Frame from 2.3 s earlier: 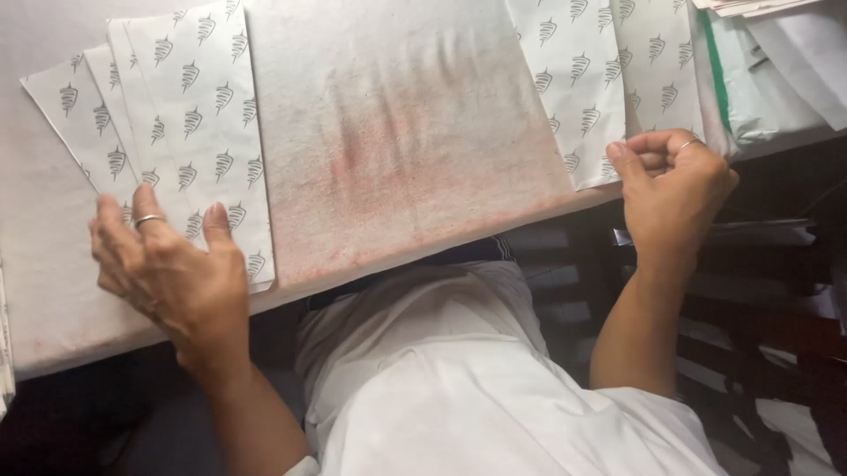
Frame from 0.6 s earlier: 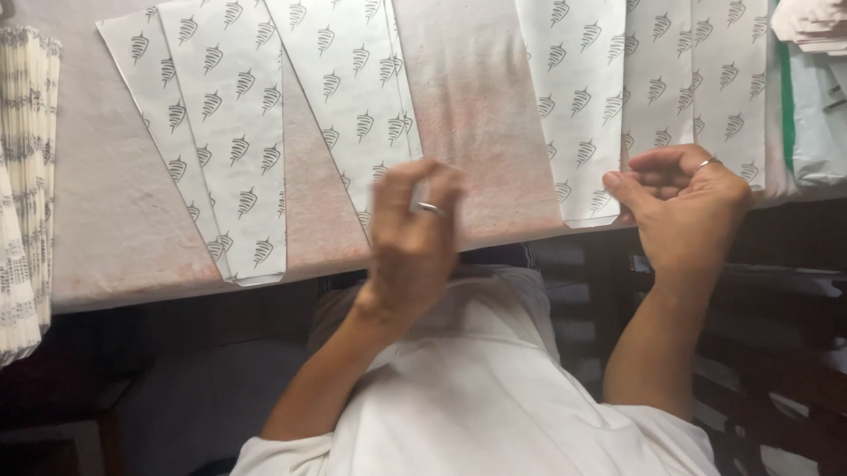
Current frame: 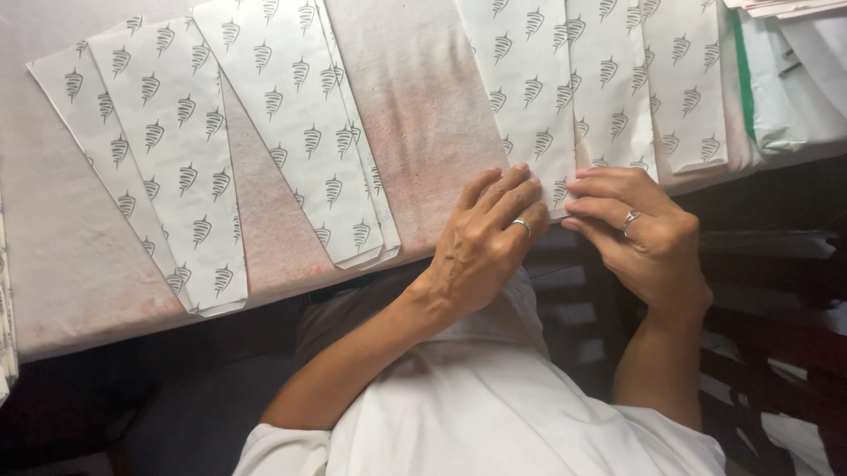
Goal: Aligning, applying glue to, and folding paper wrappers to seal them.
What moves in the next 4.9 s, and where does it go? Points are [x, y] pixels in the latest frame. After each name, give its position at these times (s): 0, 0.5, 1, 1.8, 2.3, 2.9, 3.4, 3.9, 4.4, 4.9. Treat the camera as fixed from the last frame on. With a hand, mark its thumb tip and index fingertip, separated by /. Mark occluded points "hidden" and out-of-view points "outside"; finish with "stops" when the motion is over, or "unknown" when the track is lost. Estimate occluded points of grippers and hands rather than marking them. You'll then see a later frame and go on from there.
white leaf-print paper wrapper: [294, 126] [294, 126] [294, 126] [294, 126] [294, 126] [303, 131] [289, 127] [466, 100] [462, 104] [470, 105]
left hand: [540, 209]/[539, 212] [545, 198]/[542, 209] [522, 201]/[545, 186] [555, 203]/[542, 180] [541, 196]/[542, 178] [365, 232]/[314, 186] [358, 235]/[323, 187] [479, 251]/[468, 225] [486, 231]/[491, 232] [492, 212]/[492, 218]
right hand: [560, 215]/[569, 209] [563, 191]/[571, 200] [640, 178]/[639, 175] [591, 194]/[605, 184] [619, 175]/[620, 176] [398, 226]/[403, 195] [368, 185]/[371, 178] [509, 157]/[514, 156] [514, 227]/[520, 224] [512, 206]/[521, 215]

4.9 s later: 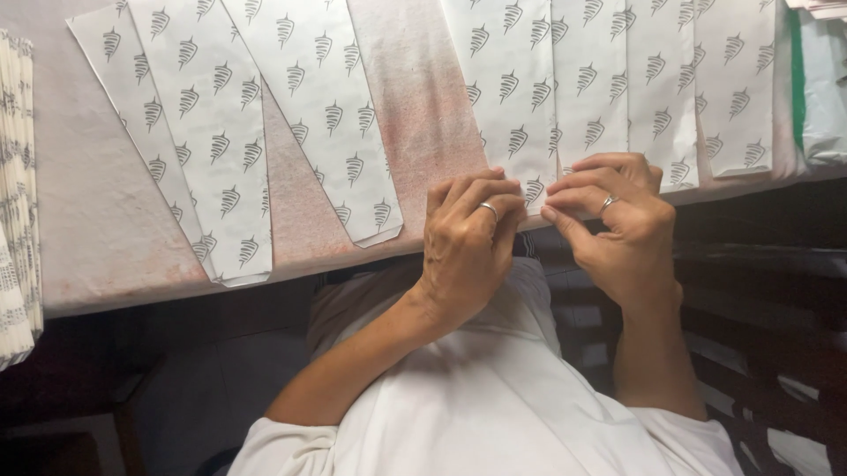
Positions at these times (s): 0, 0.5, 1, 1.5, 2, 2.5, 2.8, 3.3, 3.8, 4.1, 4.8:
white leaf-print paper wrapper: [323, 114] [323, 114] [315, 105] [327, 101] [429, 96] [426, 102] [429, 101] [434, 99] [440, 92] stops
white leaf-print paper wrapper: [214, 139] [214, 139] [214, 139] [214, 139] [214, 139] [214, 139] [214, 139] [214, 139] [214, 139] [213, 122] [343, 78]
left hand: [521, 202]/[521, 208] [369, 193]/[343, 164] [373, 209]/[325, 171] [389, 209]/[341, 167] [466, 239]/[461, 216] [467, 235]/[462, 224] [463, 231]/[458, 229] [456, 227]/[450, 228] [343, 186]/[319, 167] [276, 193]/[241, 171] [382, 144]/[400, 163]
right hand: [541, 198]/[550, 207] [551, 200]/[550, 210] [378, 191]/[388, 166] [378, 148]/[387, 146] [467, 143]/[482, 141] [477, 229]/[471, 227] [478, 225]/[470, 230] [464, 222]/[464, 229] [470, 217]/[469, 228] [477, 215]/[470, 228] [477, 216]/[470, 228]

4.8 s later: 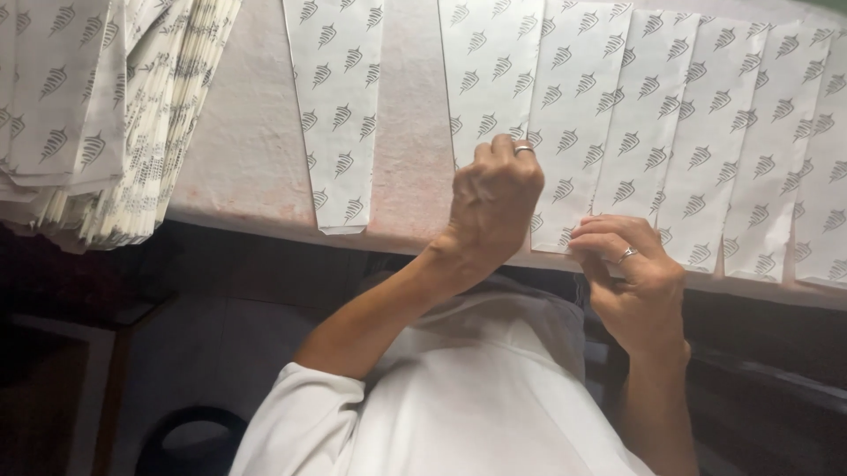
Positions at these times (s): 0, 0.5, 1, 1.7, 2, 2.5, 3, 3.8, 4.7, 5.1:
white leaf-print paper wrapper: [487, 93] [507, 120] [506, 119] [513, 111] stops
white leaf-print paper wrapper: [337, 106] [337, 106] [337, 106] [331, 96] [333, 91] [435, 79] [432, 108] [426, 115] [415, 109] [415, 109]
left hand: [502, 157]/[514, 178] [505, 236]/[482, 223] [480, 236]/[477, 234] [386, 180]/[345, 156] [367, 186]/[355, 165] [444, 181]/[440, 164] [459, 241]/[439, 198] [416, 225]/[413, 224] unknown
right hand: [579, 243]/[573, 250] [560, 235]/[557, 240] [504, 243]/[506, 242] [503, 237]/[502, 242] [508, 241]/[503, 243] [513, 241]/[505, 241] [509, 240]/[497, 231] [435, 226]/[435, 228] [442, 224]/[437, 244] [443, 223]/[437, 241]

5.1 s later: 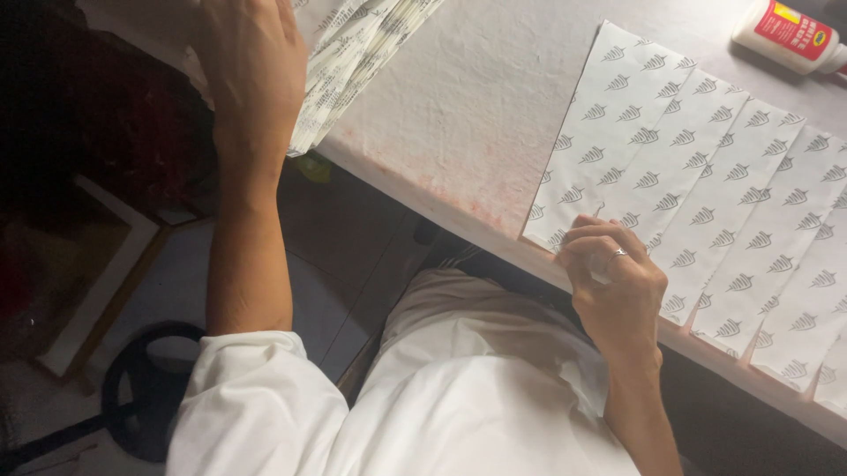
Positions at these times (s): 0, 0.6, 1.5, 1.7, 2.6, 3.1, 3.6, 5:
white leaf-print paper wrapper: hidden [533, 86] [540, 118] [538, 116] [534, 122] [532, 111] stops
left hand: outside/[273, 5] [517, 145]/[515, 150] [481, 220]/[488, 210] [485, 216]/[487, 209] [482, 209]/[486, 205] [298, 10]/outside unknown
right hand: [570, 247]/[563, 262] [571, 255]/[566, 255] [496, 229]/[500, 221] [500, 220]/[501, 219] [501, 217]/[500, 220] [510, 220]/[498, 229] [511, 219]/[501, 224] [441, 195]/[444, 196]

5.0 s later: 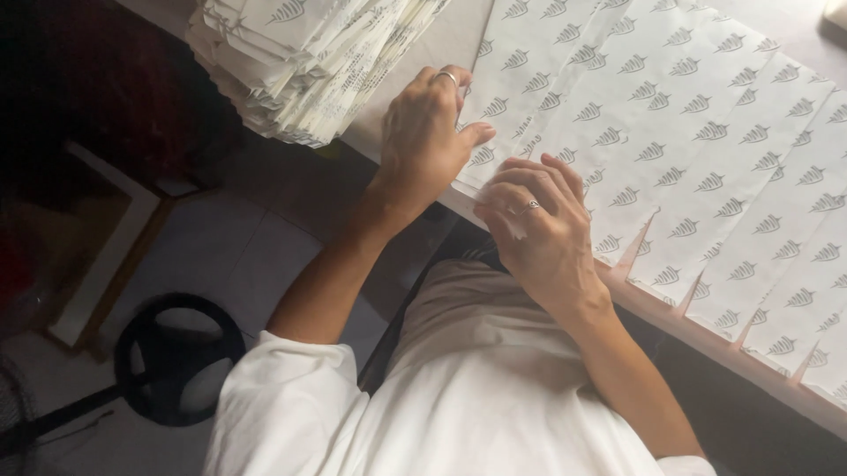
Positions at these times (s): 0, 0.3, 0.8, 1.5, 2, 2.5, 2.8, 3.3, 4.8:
white leaf-print paper wrapper: [507, 69] [507, 71] [522, 67] [522, 60] [468, 52] [454, 62] stops
left hand: [491, 135]/[467, 88] [499, 127]/[464, 96] [519, 114]/[477, 97] [497, 92]/[486, 92] [431, 81]/[429, 81] [470, 170]/[462, 157] [465, 189]/[463, 183] [479, 181]/[471, 176] [400, 151]/[402, 145]
right hand: [481, 197]/[486, 200] [490, 187]/[484, 196] [496, 185]/[486, 196] [493, 185]/[487, 194] [501, 183]/[488, 204] [493, 188]/[486, 200] [491, 195]/[480, 193] [491, 188]/[489, 195] [417, 152]/[415, 162]

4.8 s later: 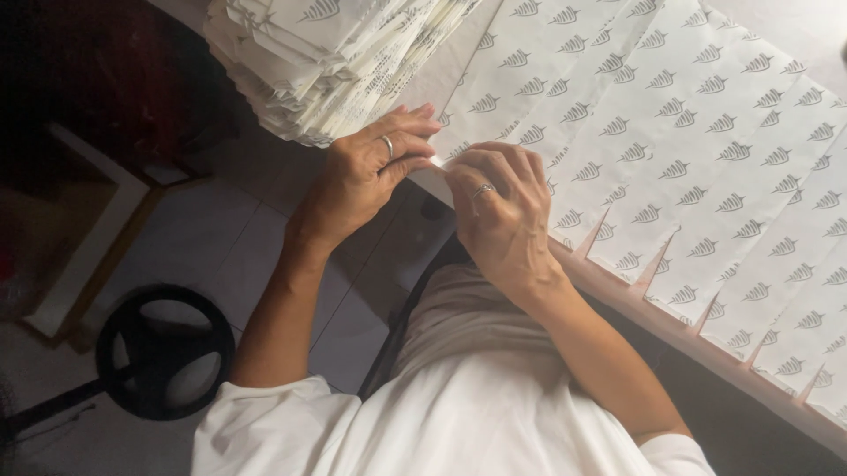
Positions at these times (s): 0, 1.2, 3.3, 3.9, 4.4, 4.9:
white leaf-print paper wrapper: [492, 69] [516, 100] stops
left hand: [430, 162]/[434, 155] [441, 138]/[448, 141] outside outside outside outside
right hand: [451, 164]/[451, 176] [485, 174]/[485, 176] unknown

